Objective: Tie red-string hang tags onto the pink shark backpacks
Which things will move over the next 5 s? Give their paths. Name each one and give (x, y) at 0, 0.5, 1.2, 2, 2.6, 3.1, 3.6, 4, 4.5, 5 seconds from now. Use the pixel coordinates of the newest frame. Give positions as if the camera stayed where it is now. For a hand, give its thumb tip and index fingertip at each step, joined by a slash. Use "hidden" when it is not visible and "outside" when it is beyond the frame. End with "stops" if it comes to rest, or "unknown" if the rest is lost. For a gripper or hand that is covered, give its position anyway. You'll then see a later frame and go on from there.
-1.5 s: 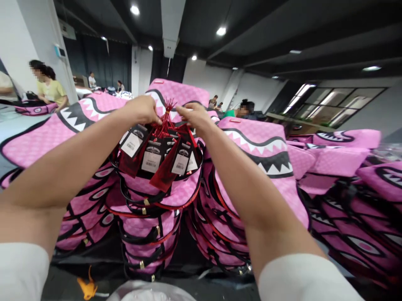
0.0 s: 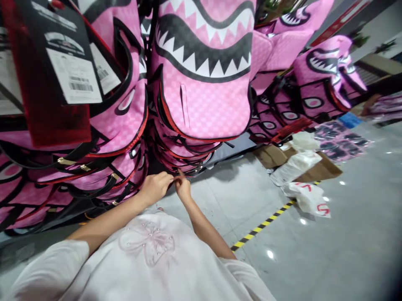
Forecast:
left hand: (170, 179)/(172, 178) (158, 174)/(162, 174) (169, 179)/(171, 174) (171, 175)/(176, 176) (172, 176)/(173, 178) (171, 177)/(172, 179) (170, 178)/(171, 178) stops
right hand: (177, 179)/(175, 172) (177, 176)/(174, 171) (179, 177)/(179, 176) (172, 175)/(175, 176) (174, 171)/(174, 174) (174, 172)/(173, 175) (173, 175)/(172, 177) stops

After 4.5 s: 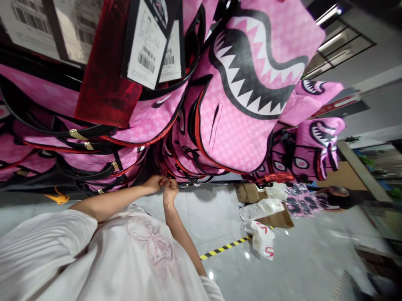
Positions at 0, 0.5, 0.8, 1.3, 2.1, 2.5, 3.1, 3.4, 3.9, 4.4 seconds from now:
bunch of red-string hang tags: (100, 42) (100, 42) (100, 42) (100, 42) (100, 42) (100, 42) (100, 42) (100, 42) (100, 42) (99, 30)
left hand: (165, 183)/(163, 186) (161, 184)/(162, 185) (161, 185)/(162, 187) (163, 183)/(162, 183) (164, 183)/(165, 183) (165, 184)/(167, 183) (166, 184)/(167, 183) (167, 184)/(168, 184) (172, 184)/(171, 185) unknown
right hand: (168, 181)/(165, 182) (167, 182)/(164, 183) (167, 183)/(164, 184) (168, 182)/(165, 182) (170, 180)/(167, 182) (171, 179)/(169, 181) (171, 179)/(168, 181) (171, 180)/(168, 181) (172, 181)/(170, 181) (201, 184)/(189, 172)

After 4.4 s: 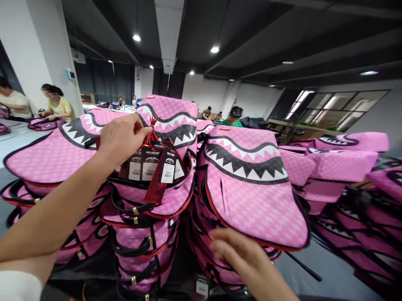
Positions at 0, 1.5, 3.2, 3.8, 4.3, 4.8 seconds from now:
right hand: (214, 245)/(208, 240) (216, 231)/(209, 231) (228, 281)/(223, 282) (213, 266)/(216, 270) (212, 261)/(214, 264) (210, 258)/(213, 262)

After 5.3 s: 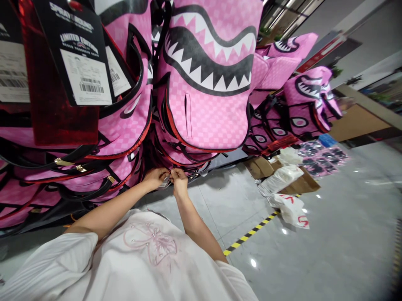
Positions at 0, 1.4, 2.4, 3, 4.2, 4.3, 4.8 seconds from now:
bunch of red-string hang tags: (57, 63) (57, 63) (57, 63) (57, 63) (57, 63) (57, 63) (68, 79)
black and red hang tag: (165, 181) (165, 183) (162, 188) (163, 188) (164, 191) (167, 195) (150, 200)
left hand: (168, 174)/(171, 176) (168, 174)/(170, 174) (168, 174)/(170, 174) (169, 173)/(171, 172) (174, 178)/(177, 172) (177, 189)/(184, 179) unknown
right hand: (172, 170)/(172, 171) (172, 170)/(171, 171) (173, 169)/(173, 170) (173, 169)/(173, 169) (175, 170)/(174, 170) (174, 174)/(173, 174) outside

